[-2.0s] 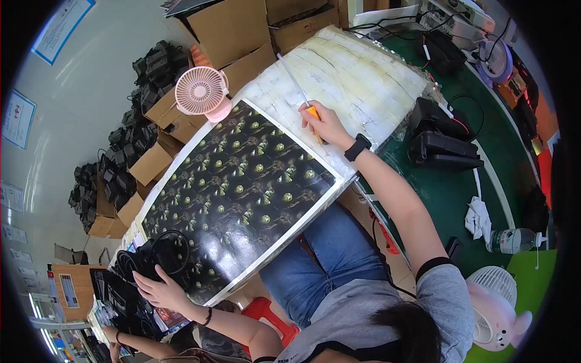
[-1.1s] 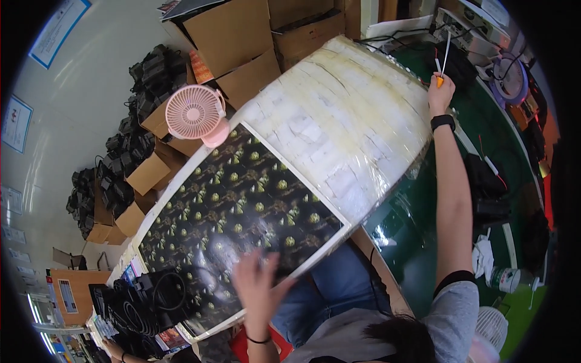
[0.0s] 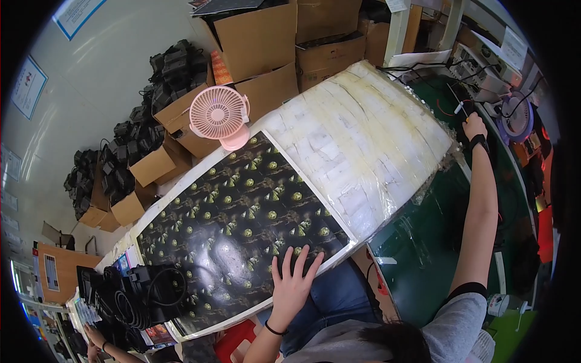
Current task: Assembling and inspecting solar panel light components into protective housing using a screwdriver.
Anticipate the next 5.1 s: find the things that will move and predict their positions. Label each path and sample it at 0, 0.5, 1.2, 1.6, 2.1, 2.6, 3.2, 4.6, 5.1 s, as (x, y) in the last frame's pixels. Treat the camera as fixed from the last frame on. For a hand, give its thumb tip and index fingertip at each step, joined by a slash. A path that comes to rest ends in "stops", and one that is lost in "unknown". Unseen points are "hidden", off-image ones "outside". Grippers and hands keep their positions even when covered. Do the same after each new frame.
orange-handled screwdriver: (467, 116) (451, 100) (324, 225) (433, 128) (407, 119) (427, 98) (249, 208) (328, 195) (327, 199)
black solar panel housing: (460, 100) (440, 125) (383, 184) (408, 194) (399, 192) (402, 206) (279, 256) (275, 231) (275, 228)
coiled black cable: hidden hidden (446, 120) (446, 120) (440, 108) (420, 98) (208, 262) (190, 244) (190, 244)
left hand: (306, 277)/(321, 253) (310, 273)/(322, 248) (288, 257)/(279, 243) (315, 263)/(311, 249) (387, 255)/(405, 235) (384, 251)/(386, 245) (332, 257)/(323, 260) (259, 312)/(250, 293) (286, 269)/(273, 249)
right hand: (464, 122)/(472, 117) (446, 122)/(449, 103) (344, 224)/(341, 216) (426, 133)/(425, 125) (402, 124)/(402, 122) (412, 103)/(411, 104) (239, 224)/(230, 219) (315, 225)/(314, 179) (313, 220)/(314, 180)

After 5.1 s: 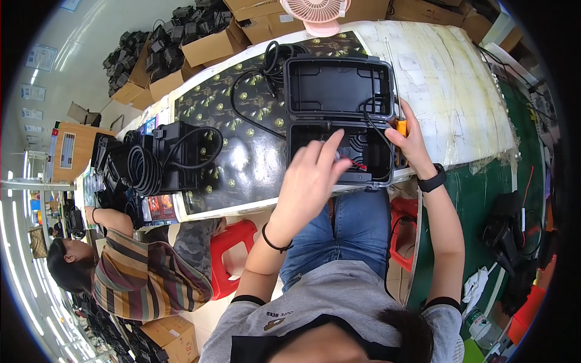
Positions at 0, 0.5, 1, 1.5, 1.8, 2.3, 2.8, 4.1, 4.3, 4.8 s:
orange-handled screwdriver: (400, 118) (396, 122) (408, 118) (423, 124) (420, 126) (418, 125) (419, 118) (410, 113) (407, 110) (404, 105)
black solar panel housing: (340, 123) (332, 133) (337, 128) (331, 136) (338, 131) (341, 127) (342, 124) (343, 125) (346, 122) (345, 108)
left hand: (345, 162)/(342, 133) (361, 197)/(385, 167) (351, 186)/(351, 178) (357, 193)/(357, 159) (327, 189)/(315, 156) (327, 175)/(307, 156) (327, 176)/(301, 150) (307, 121)/(310, 102) (350, 122)/(347, 81) (345, 113)/(363, 107)
right hand: (381, 129)/(393, 96) (377, 139)/(386, 98) (384, 139)/(400, 90) (409, 172)/(411, 97) (385, 147)/(394, 105) (393, 146)/(399, 97) (393, 149)/(402, 108) (386, 129)/(392, 91) (387, 116)/(390, 84) (395, 104)/(398, 82)

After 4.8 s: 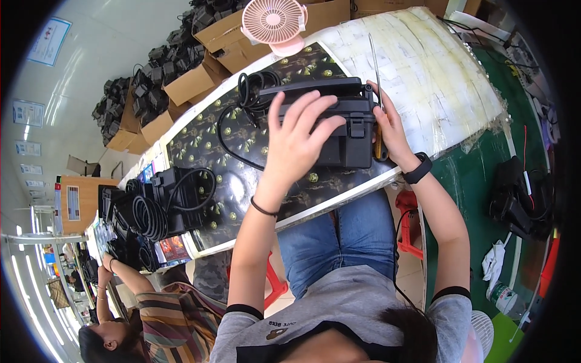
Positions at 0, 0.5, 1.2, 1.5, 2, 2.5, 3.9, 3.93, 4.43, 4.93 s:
orange-handled screwdriver: (380, 103) (382, 108) (373, 113) (376, 133) (419, 98) (378, 103) (341, 170) (340, 170) (340, 181) (319, 171)
black solar panel housing: (322, 123) (319, 120) (323, 130) (303, 128) (301, 122) (282, 126) (268, 127) stops
left hand: (322, 129)/(337, 119) (329, 134)/(342, 107) (324, 54)/(340, 50) (393, 128)/(393, 103) (392, 124)/(385, 102) (244, 114)/(237, 109) (226, 133)/(225, 118) (225, 134)/(225, 118) (224, 136)/(211, 122) (228, 138)/(213, 127)
right hand: (371, 105)/(370, 81) (367, 110)/(367, 86) (357, 122)/(357, 93) (363, 116)/(359, 104) (406, 89)/(410, 72) (381, 112)/(379, 88) (353, 165)/(337, 164) (353, 165)/(336, 165) (352, 185)/(339, 176) (353, 195)/(335, 174)

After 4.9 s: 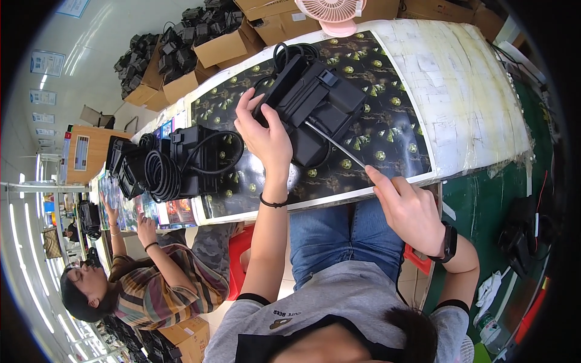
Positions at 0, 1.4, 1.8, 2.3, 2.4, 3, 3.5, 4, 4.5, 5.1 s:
orange-handled screwdriver: (356, 160) (413, 109) (408, 112) (407, 116) (407, 121) (434, 126) (435, 128) (434, 136) (440, 136) (442, 130)
black solar panel housing: (311, 105) (307, 110) (313, 101) (330, 140) (332, 141) (354, 157) (360, 183) (342, 180) (344, 183) (350, 184)
left hand: (266, 106)/(252, 91) (288, 117)/(306, 111) (318, 106)/(311, 76) (335, 166)/(345, 150) (337, 173)/(347, 161) (363, 188)/(380, 172) (383, 217)/(397, 202) (344, 199)/(345, 179) (348, 201)/(351, 182) (349, 225)/(367, 207)
right hand: (384, 192)/(372, 166) (413, 111)/(409, 93) (401, 120)/(397, 106) (393, 130)/(400, 121) (389, 137)/(399, 126) (408, 140)/(422, 128) (417, 149)/(426, 137) (393, 155)/(414, 147) (400, 156)/(422, 147) (407, 146)/(425, 143)

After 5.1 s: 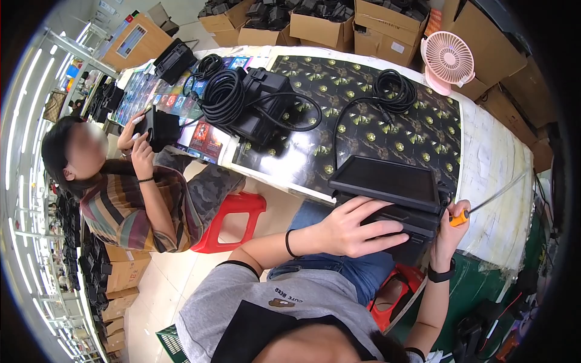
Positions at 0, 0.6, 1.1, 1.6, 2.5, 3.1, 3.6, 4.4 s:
orange-handled screwdriver: (472, 211) (464, 197) (465, 200) (464, 198) (463, 193) (448, 196) (524, 241) (524, 273)
black solar panel housing: (392, 207) (296, 133) (331, 107) (299, 81) (294, 68) stops
coiled black cable: (394, 91) (394, 91) (394, 91) (394, 91) (391, 89) (290, 60) stops
left hand: (376, 239)/(402, 232) (287, 123)/(287, 109) (344, 126)/(345, 113) (311, 108)/(306, 89) (386, 84)/(380, 75) (249, 86)/(231, 69) (377, 202)/(390, 187) (381, 203)/(391, 188)
right hand: (441, 206)/(455, 212) (448, 194)/(450, 200) (448, 195)/(449, 202) (446, 196)/(448, 203) (446, 195)/(449, 201) (440, 188)/(440, 192) (526, 225)/(521, 225) (517, 267)/(522, 269)

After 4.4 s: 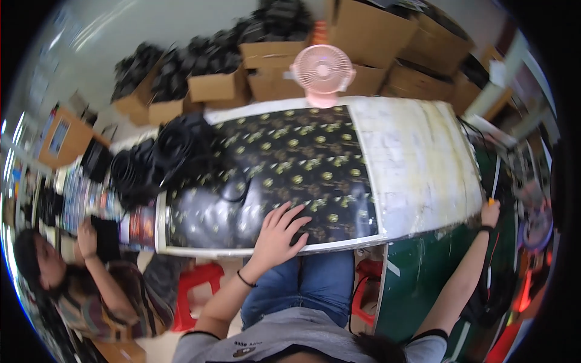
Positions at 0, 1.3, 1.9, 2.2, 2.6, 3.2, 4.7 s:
orange-handled screwdriver: (492, 198) (382, 220) (370, 195) (372, 196) (375, 197) stops
coiled black cable: hidden (316, 213) (316, 213) (316, 213) (330, 220) (209, 217) (209, 217)
left hand: (301, 234)/(304, 218) (291, 190)/(292, 172) (319, 236)/(310, 224) (305, 256)/(306, 239) (317, 224)/(326, 206) (274, 262)/(263, 230) (291, 221)/(294, 221)
right hand: (482, 198)/(488, 196) (373, 232)/(377, 229) (363, 192)/(359, 190) (359, 201)/(362, 201) (360, 205)/(365, 204) (363, 205)/(370, 204) (360, 205)/(368, 210)

